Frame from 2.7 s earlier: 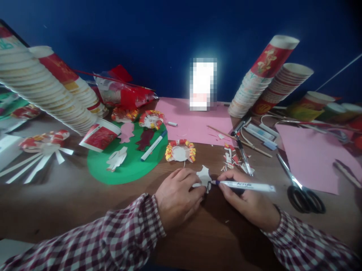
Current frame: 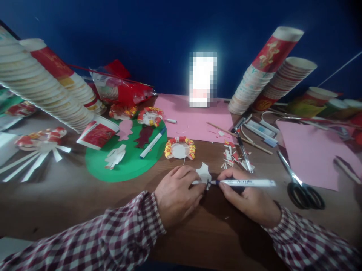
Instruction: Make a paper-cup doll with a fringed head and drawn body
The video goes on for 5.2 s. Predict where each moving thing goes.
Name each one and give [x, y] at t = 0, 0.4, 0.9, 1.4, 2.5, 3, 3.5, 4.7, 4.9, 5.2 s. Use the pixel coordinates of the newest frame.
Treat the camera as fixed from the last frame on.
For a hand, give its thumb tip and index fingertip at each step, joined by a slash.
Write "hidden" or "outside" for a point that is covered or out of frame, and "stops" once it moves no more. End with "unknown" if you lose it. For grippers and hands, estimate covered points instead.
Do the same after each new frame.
white acrylic marker with purple tip: [243, 183] [243, 183] [243, 184] [244, 182] [245, 175] [241, 179] stops
left hand: [203, 193]/[205, 188] [202, 193]/[206, 187] [202, 193]/[206, 187] [202, 193]/[206, 187] [202, 202]/[201, 199] [201, 202]/[201, 198] [203, 202]/[203, 196] stops
right hand: [221, 182]/[220, 182] [222, 184]/[221, 185] [221, 185]/[220, 185] [223, 183]/[222, 184] [224, 175]/[224, 180] [220, 181]/[221, 185] stops

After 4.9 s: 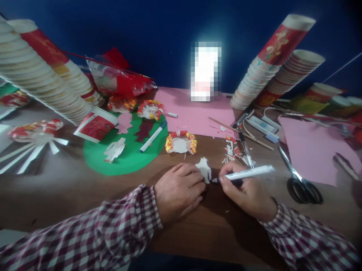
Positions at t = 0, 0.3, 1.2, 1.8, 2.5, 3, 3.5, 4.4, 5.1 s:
white acrylic marker with purple tip: [243, 175] [242, 175] [242, 175] [242, 175] [243, 174] [243, 175] [242, 175] [244, 173] [256, 181]
right hand: [221, 178]/[223, 181] [221, 177]/[221, 180] [222, 178]/[222, 181] [220, 179]/[220, 181] [222, 177]/[223, 180] [221, 178]/[222, 181] [221, 176]/[222, 179] [223, 174]/[223, 178] [230, 176]/[226, 173]

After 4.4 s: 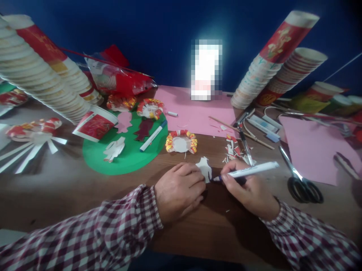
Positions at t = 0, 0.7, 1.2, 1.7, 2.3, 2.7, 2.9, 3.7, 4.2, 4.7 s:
white acrylic marker with purple tip: [245, 172] [258, 181] [254, 206] [248, 203] [246, 202] [246, 201] [246, 202] [250, 200] [254, 198] [255, 187]
right hand: [224, 174]/[224, 178] [231, 175]/[227, 172] [224, 192]/[225, 192] [220, 191]/[221, 192] [220, 189]/[220, 190] [219, 189]/[220, 191] [219, 189]/[219, 190] [221, 188]/[222, 189] [223, 187]/[225, 187] [226, 181]/[227, 178]

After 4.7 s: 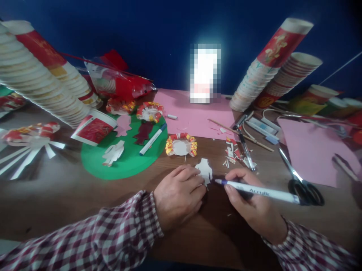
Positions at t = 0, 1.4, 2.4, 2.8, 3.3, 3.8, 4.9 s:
white acrylic marker with purple tip: [256, 190] [246, 179] [248, 195] stops
right hand: [227, 184]/[227, 181] [221, 177]/[223, 182] [220, 186]/[221, 190] stops

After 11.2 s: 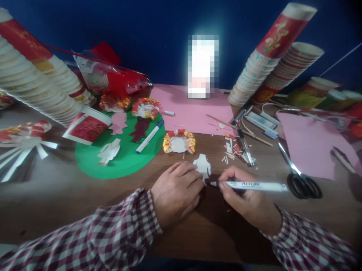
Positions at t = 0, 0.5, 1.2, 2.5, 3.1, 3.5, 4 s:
white acrylic marker with purple tip: [248, 185] [245, 187] [247, 186] [242, 189] [240, 188] [246, 185] [251, 181]
right hand: [220, 184]/[223, 188] [219, 185]/[221, 189] [221, 185]/[223, 189] [216, 186]/[216, 188] [214, 186]/[213, 187] [219, 183]/[221, 187] [223, 177]/[221, 173]

